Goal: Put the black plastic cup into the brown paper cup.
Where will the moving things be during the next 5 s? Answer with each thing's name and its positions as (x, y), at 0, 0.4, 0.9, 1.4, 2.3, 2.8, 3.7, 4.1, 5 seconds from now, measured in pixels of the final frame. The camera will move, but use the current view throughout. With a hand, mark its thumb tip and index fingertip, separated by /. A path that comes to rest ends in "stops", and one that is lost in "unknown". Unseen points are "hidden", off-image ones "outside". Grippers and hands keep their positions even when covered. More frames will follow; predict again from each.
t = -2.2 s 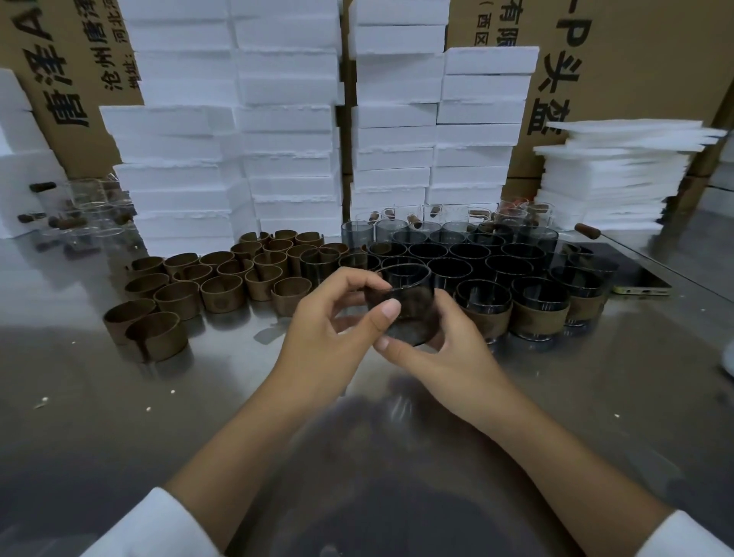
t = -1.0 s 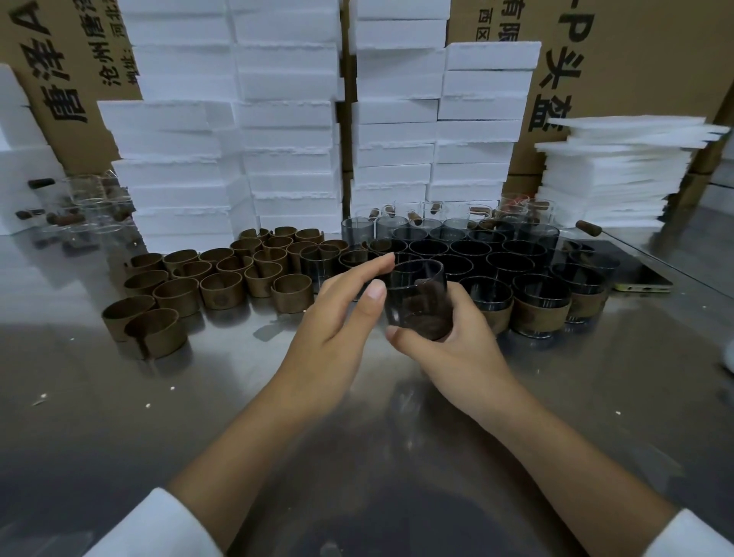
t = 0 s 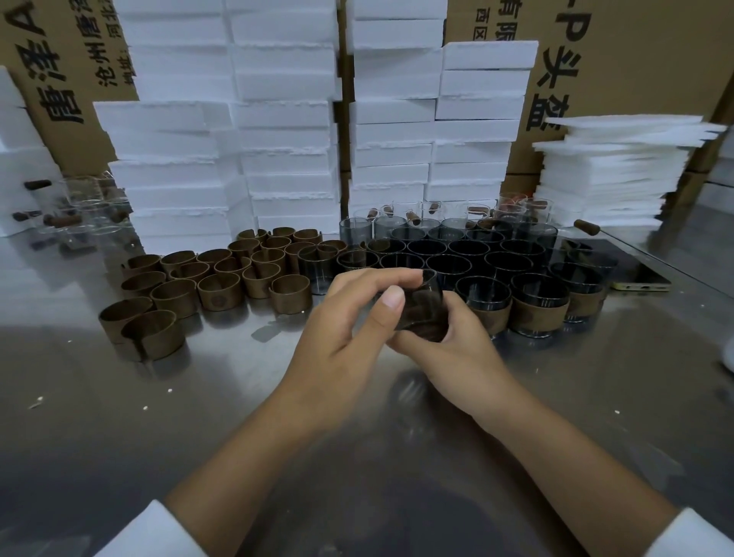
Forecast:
dark translucent cup: (417, 306) (418, 298) (406, 310) (413, 318) (405, 312) (404, 308) (393, 311) (405, 303) (405, 312)
left hand: (396, 290)/(427, 277) (366, 273)/(397, 265) (370, 279)/(396, 252) (400, 295)/(437, 280) (393, 278)/(409, 260) (436, 308)/(384, 235) (423, 344)/(393, 271) (431, 346)/(402, 266) (433, 358)/(405, 267)
right hand: (382, 329)/(400, 299) (389, 323)/(409, 293) (378, 352)/(387, 301) (373, 345)/(391, 300) (373, 349)/(388, 310) (370, 341)/(388, 301) (419, 299)/(393, 305) (419, 282)/(369, 292) (421, 289)/(400, 305)

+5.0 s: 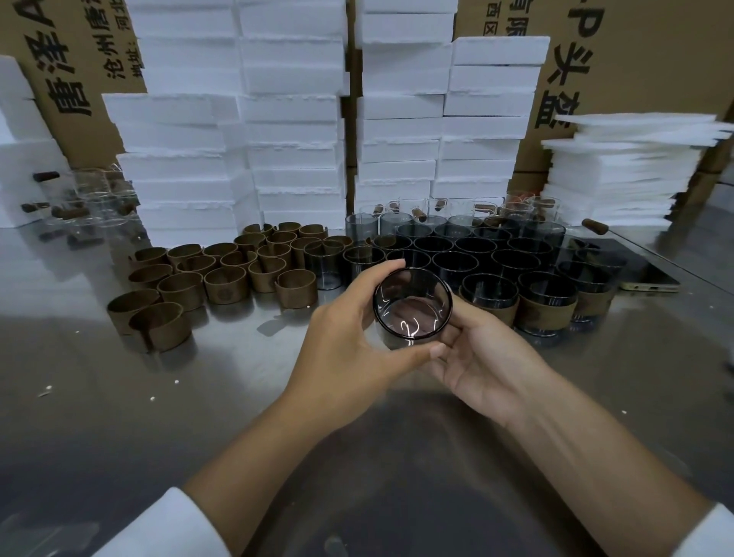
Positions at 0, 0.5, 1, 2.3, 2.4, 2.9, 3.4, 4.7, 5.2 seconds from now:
dark translucent cup: (412, 308) (408, 293) (408, 305) (397, 298) (394, 297) (404, 297) (400, 302) (406, 285) (407, 297)
left hand: (439, 354)/(413, 263) (438, 339)/(407, 253) (429, 351)/(406, 261) (377, 278)/(411, 286) (381, 273)/(412, 280) (378, 282)/(392, 286) (395, 300)/(396, 293) (385, 277)/(417, 286) (400, 305)/(399, 291)
right hand: (428, 285)/(407, 301) (432, 274)/(370, 287) (423, 290)/(401, 302) (426, 276)/(375, 275) (429, 276)/(377, 277) (426, 278)/(398, 263) (413, 291)/(391, 280) (435, 268)/(391, 275) (418, 288)/(414, 258)

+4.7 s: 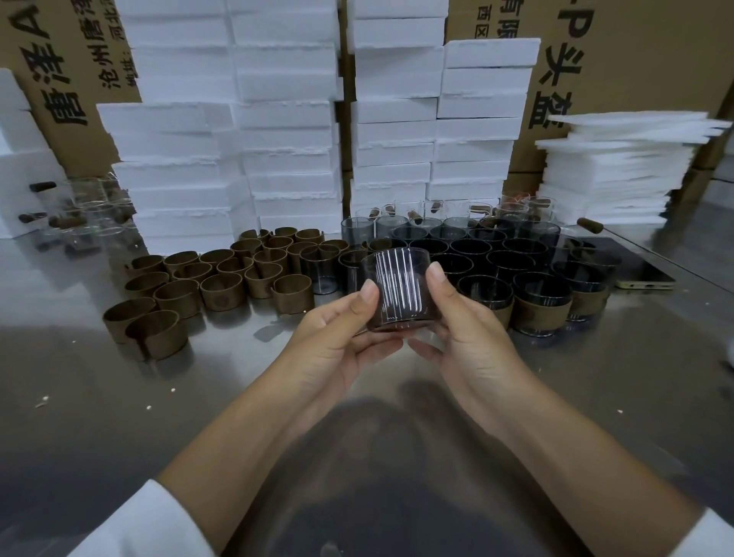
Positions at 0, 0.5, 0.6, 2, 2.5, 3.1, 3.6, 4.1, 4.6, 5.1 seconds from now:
brown paper cup sleeve: (292, 293) (292, 293) (292, 293) (292, 293) (292, 293) (314, 266) (376, 275) (394, 274) (395, 284) (405, 288)
left hand: (377, 281)/(410, 290) (393, 309)/(393, 294) (382, 300)/(395, 292) (354, 277)/(386, 285) (306, 326)/(294, 280) (324, 271)/(315, 281) (416, 293)/(383, 231) (434, 312)/(382, 225) (448, 319)/(387, 243) (397, 278)/(392, 240)
right hand: (427, 272)/(385, 279) (410, 291)/(408, 261) (419, 284)/(405, 260) (407, 298)/(390, 285) (397, 299)/(391, 284) (402, 295)/(398, 292) (401, 293)/(390, 295) (433, 272)/(399, 259) (439, 255)/(382, 252) (409, 294)/(386, 262)

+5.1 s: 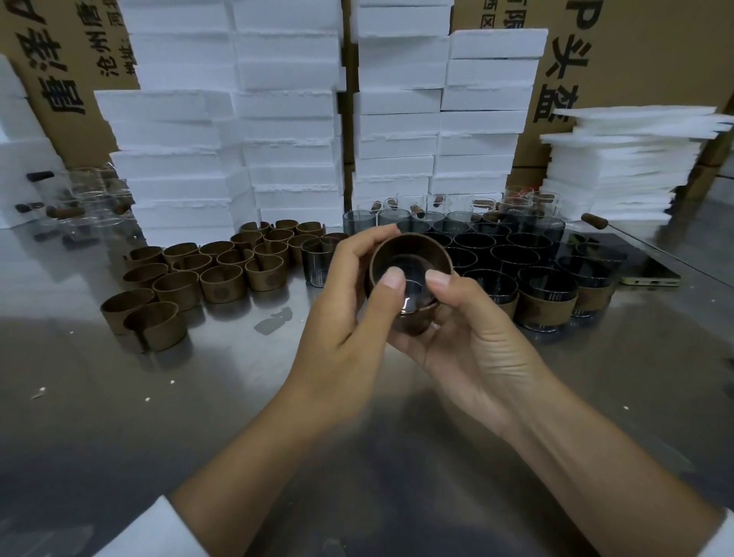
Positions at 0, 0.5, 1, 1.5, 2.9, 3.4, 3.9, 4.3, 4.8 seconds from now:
dark translucent cup: (409, 289) (410, 282) (416, 281) (417, 288) (417, 274) (419, 270) (420, 318) (498, 318) (512, 328)
brown paper cup sleeve: (411, 279) (417, 280) (418, 281) (421, 281) (413, 276) (418, 254) (420, 321) (493, 328) (509, 336)
left hand: (403, 269)/(398, 230) (409, 288)/(400, 240) (393, 280)/(429, 256) (390, 271)/(413, 261) (387, 300)/(391, 256) (390, 290)/(385, 247) (408, 329)/(396, 283) (382, 300)/(384, 285) (373, 304)/(373, 282)
right hand: (415, 286)/(391, 254) (420, 293)/(395, 249) (420, 292)/(399, 247) (440, 282)/(407, 253) (452, 252)/(405, 250) (456, 252)/(427, 229) (390, 300)/(429, 255) (461, 301)/(509, 275) (471, 311)/(535, 280)

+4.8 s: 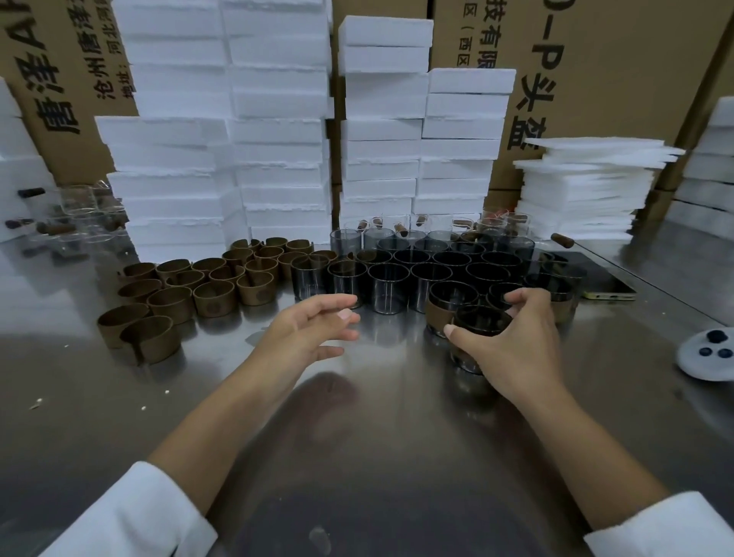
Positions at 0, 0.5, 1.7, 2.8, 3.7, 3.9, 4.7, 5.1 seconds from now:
dark translucent cup: (479, 338) (476, 328) (477, 316) stops
brown paper cup sleeve: (478, 346) (475, 337) (485, 327) stops
dark translucent cup: (389, 287) (389, 287) (386, 304) (429, 301) (407, 312) (412, 319) (413, 307) (405, 315)
left hand: (357, 317)/(356, 297) (352, 317)/(354, 299) (390, 308)/(381, 301) (429, 311)/(434, 262) (386, 286)/(404, 255) (402, 292)/(429, 268) (366, 288)/(391, 278) (368, 278)/(391, 257)
right hand: (445, 323)/(502, 295) (450, 322)/(500, 285) (394, 345)/(386, 313) (396, 313)/(405, 303) (368, 337)/(379, 304) (369, 341)/(382, 308) (385, 322)/(401, 300) (377, 338)/(389, 305)

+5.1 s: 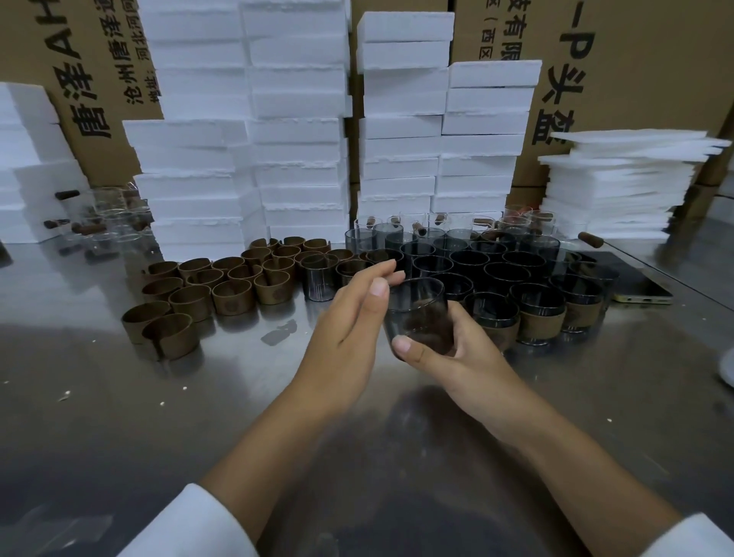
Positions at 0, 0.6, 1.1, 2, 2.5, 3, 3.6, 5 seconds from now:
left hand: (381, 279)/(406, 258) (410, 295)/(439, 280) (389, 287)/(393, 267) (436, 348)/(410, 288) (434, 340)/(411, 282) (435, 348)/(406, 284) (441, 340)/(417, 287) (430, 341)/(408, 284)
right hand: (391, 340)/(404, 306) (394, 328)/(411, 306) (396, 322)/(410, 302) (432, 306)/(413, 315) (434, 293)/(384, 300) (429, 302)/(397, 327) (436, 289)/(384, 297) (432, 297)/(386, 324)

